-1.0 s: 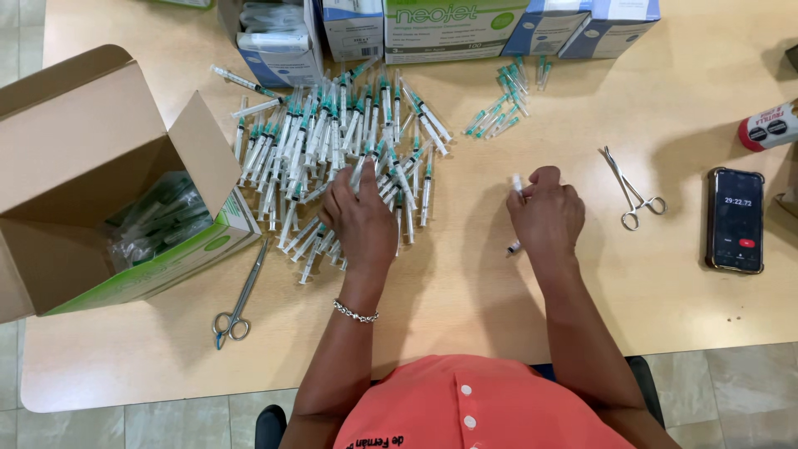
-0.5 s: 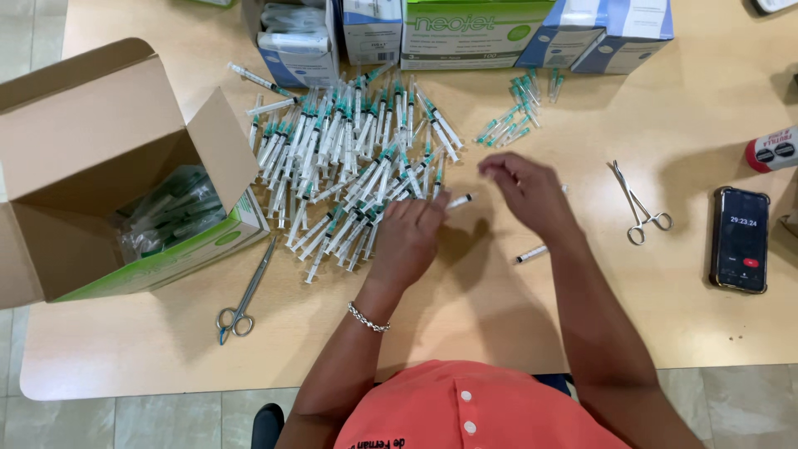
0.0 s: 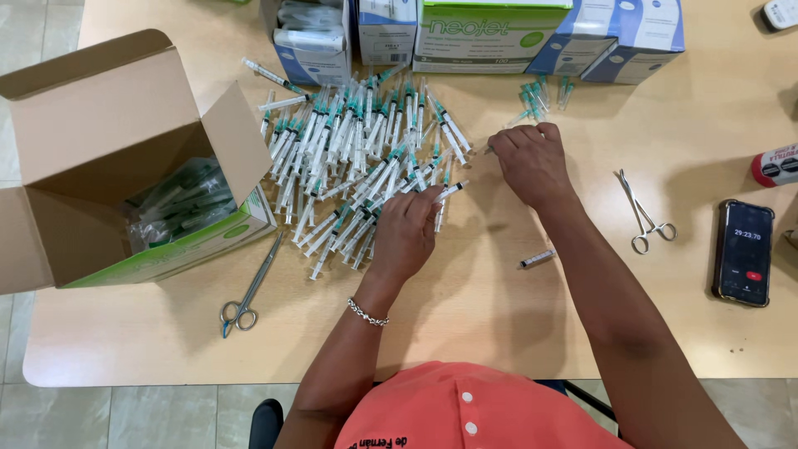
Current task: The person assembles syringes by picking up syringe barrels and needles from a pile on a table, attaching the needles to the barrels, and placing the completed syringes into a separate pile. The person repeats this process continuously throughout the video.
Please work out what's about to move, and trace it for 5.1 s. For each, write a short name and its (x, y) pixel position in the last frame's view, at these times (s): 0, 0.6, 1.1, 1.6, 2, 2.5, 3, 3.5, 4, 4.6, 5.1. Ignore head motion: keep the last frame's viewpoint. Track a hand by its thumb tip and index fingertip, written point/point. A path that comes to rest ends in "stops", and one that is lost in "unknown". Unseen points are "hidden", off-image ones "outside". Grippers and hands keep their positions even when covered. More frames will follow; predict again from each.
clear syringe barrel: (449, 191) (451, 195) (455, 197) (461, 206) (463, 206) (379, 170) (376, 176) hidden hidden hidden hidden
green capped needle: (489, 150) (497, 180) (485, 186) (497, 185) (494, 188) (399, 150) (400, 153) hidden hidden hidden hidden
clear syringe barrel: (574, 207) (574, 207) (574, 207) (574, 207) (574, 207) (574, 207) (574, 207) (586, 201) (515, 234) (476, 216) (476, 217)
green capped needle: hidden hidden hidden hidden hidden hidden hidden hidden hidden (533, 198) (513, 202)
left hand: (439, 206)/(442, 186) (443, 207)/(447, 188) (443, 209)/(449, 195) (447, 211)/(461, 212) (457, 215)/(466, 197) (369, 188)/(370, 151) (391, 186)/(392, 161) (445, 212)/(455, 194) (483, 249)/(483, 222) (458, 218)/(465, 207) (460, 221)/(467, 217)
right hand: (499, 148)/(500, 146) (490, 181)/(486, 172) (485, 182)/(481, 179) (494, 190)/(494, 177) (485, 187)/(492, 183) (514, 158)/(521, 144) (514, 143)/(516, 143) (554, 215)/(570, 223) (489, 238)/(497, 224) (521, 200)/(519, 186) (505, 200)/(502, 198)

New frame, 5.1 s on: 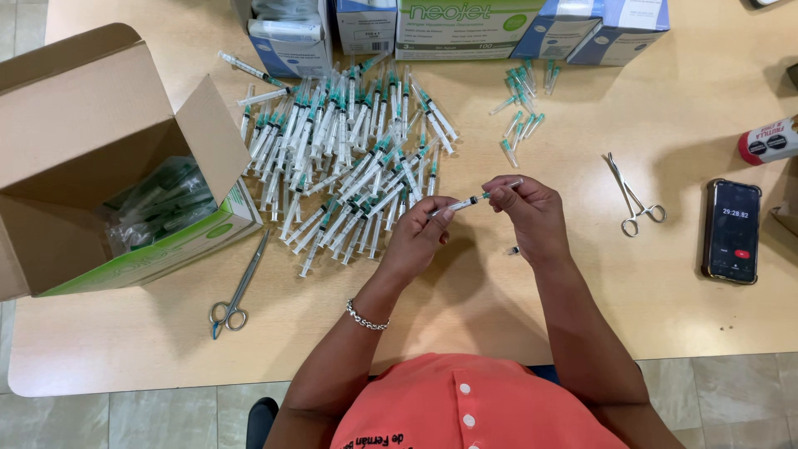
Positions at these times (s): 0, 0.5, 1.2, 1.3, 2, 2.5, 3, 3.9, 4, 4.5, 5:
clear syringe barrel: (455, 207) (473, 213) (381, 173) (361, 165) hidden hidden hidden hidden hidden hidden hidden
green capped needle: (501, 190) (505, 187) (396, 149) (381, 142) hidden hidden hidden hidden hidden hidden hidden
clear syringe barrel: (515, 251) (515, 251) (515, 251) (515, 251) (515, 251) (542, 208) (446, 198) (471, 221) (465, 229) (450, 227) (464, 226)
green capped needle: hidden hidden hidden hidden (534, 116) (570, 198) (523, 191) (515, 191) (521, 193) (516, 189) (502, 173)
left hand: (448, 212)/(455, 207) (457, 217)/(473, 235) (396, 193)/(405, 159) (367, 184)/(369, 150) (518, 244)/(512, 233) (509, 232)/(514, 195) (444, 196)/(437, 183) (464, 214)/(486, 228) (470, 225)/(490, 232) (477, 219)/(484, 204) (459, 260)/(453, 222)
right hand: (493, 188)/(490, 186) (492, 194)/(490, 173) (500, 153)/(499, 138) (518, 129)/(509, 123) (534, 117)/(534, 114) (576, 195)/(579, 193) (518, 191)/(532, 185) (503, 197)/(510, 181) (509, 199)/(517, 186) (503, 189)/(512, 186) (496, 178)/(495, 171)

